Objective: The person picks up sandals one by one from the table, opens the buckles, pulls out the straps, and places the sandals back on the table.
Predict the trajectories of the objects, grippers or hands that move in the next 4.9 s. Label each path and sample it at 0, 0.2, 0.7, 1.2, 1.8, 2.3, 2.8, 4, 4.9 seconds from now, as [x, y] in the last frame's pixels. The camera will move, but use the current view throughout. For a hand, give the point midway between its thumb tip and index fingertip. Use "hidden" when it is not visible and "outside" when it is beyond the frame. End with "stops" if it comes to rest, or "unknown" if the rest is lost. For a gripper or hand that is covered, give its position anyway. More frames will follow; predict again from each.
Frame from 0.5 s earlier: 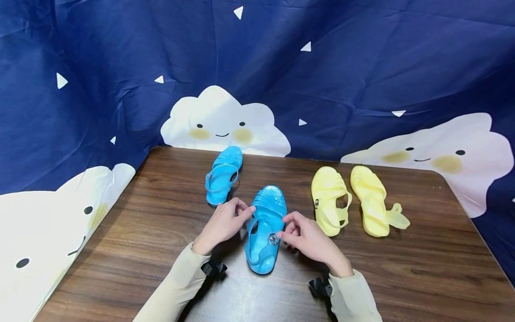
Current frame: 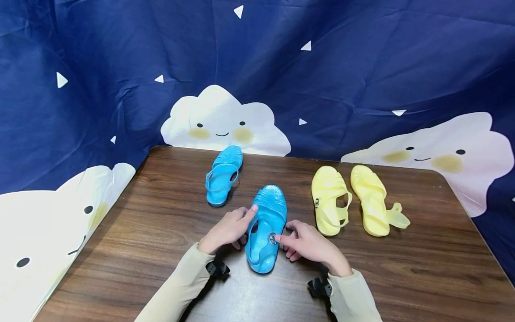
blue jelly sandal: [266, 228] [266, 228] [267, 228] [266, 229] [265, 227] [265, 220] [265, 208] [265, 198] [266, 186]
left hand: [261, 215] [264, 218] [269, 222] [269, 222] [269, 221] [267, 215] [263, 204] [259, 202] [261, 188]
right hand: [286, 231] [284, 232] [280, 234] [280, 234] [280, 232] [281, 226] [281, 222] [279, 223] [281, 206]

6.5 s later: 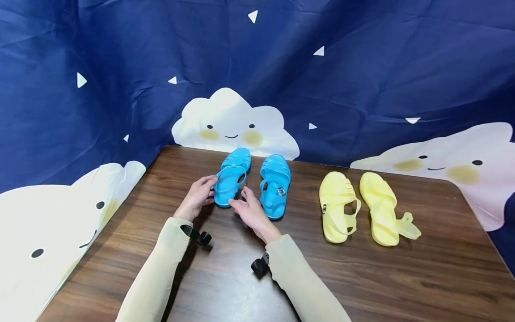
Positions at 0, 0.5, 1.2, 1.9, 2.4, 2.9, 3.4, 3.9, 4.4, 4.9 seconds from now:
blue jelly sandal: [232, 177] [232, 177] [229, 179] [236, 170] [256, 174] [275, 188] [292, 208] [297, 228] [297, 243] [296, 251]
left hand: [222, 178] [225, 177] [222, 183] [225, 185] [243, 193] [262, 208] [278, 223] [285, 238] [284, 251] [285, 256]
right hand: [244, 192] [240, 191] [239, 192] [250, 186] [274, 186] [289, 198] [301, 218] [308, 240] [309, 255] [308, 261]

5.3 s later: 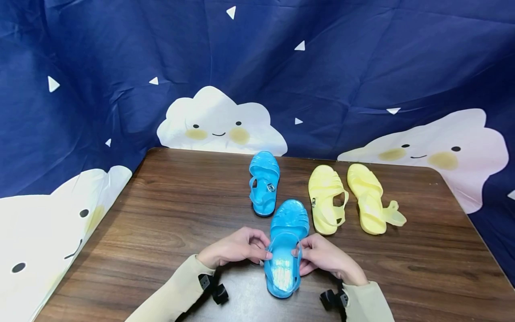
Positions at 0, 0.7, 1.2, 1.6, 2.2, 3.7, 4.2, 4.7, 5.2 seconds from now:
left hand: [277, 254] [276, 256] [276, 259] [277, 260] [278, 262] stops
right hand: [300, 256] [305, 247] [291, 235] [272, 252] [280, 257] [281, 261] stops

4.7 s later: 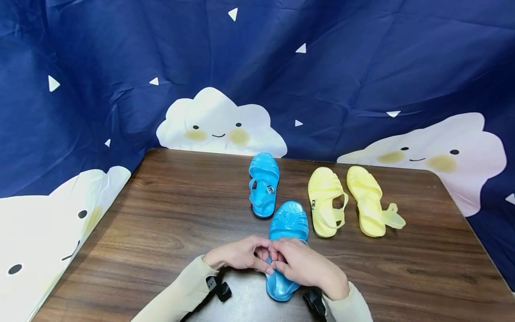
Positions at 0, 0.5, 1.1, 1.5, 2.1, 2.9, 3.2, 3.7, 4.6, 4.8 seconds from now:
left hand: [278, 268] [278, 268] [278, 267] [277, 265] [278, 256] stops
right hand: [281, 263] [283, 262] [284, 262] [282, 259] [279, 255] [278, 251] [281, 252] stops

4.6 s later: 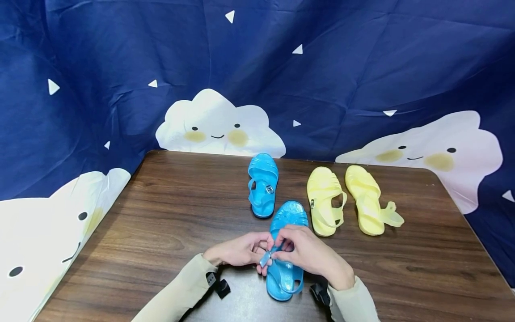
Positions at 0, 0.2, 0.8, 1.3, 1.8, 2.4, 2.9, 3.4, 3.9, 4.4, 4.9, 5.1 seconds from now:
left hand: [276, 257] [276, 257] [275, 258] [274, 257] [275, 259] [275, 259] [274, 259] [271, 258] [275, 257] [277, 252] [278, 246] [278, 245]
right hand: [281, 252] [281, 252] [282, 252] [281, 252] [282, 253] [285, 251] [288, 249] [304, 236] [302, 237] [293, 246] [283, 252] [281, 252]

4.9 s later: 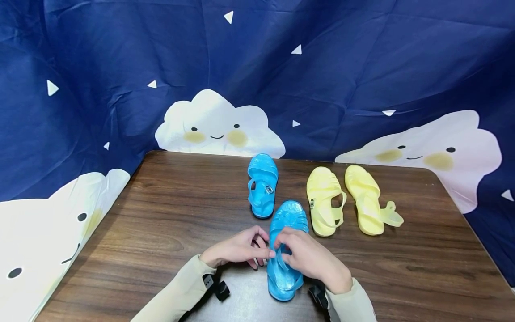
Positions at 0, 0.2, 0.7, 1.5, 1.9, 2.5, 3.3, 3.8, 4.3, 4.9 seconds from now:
blue jelly sandal: [287, 250] [287, 249] [287, 250] [287, 249] [287, 249] [286, 249] [287, 245] [286, 233] [279, 217] [269, 206]
left hand: [277, 247] [278, 245] [278, 243] [279, 244] [280, 244] [280, 243] [280, 238] [276, 227] [268, 214] [258, 205]
right hand: [283, 252] [281, 252] [298, 236] [305, 253] [302, 259] [301, 260] [302, 256] [300, 248] [294, 231] [282, 233]

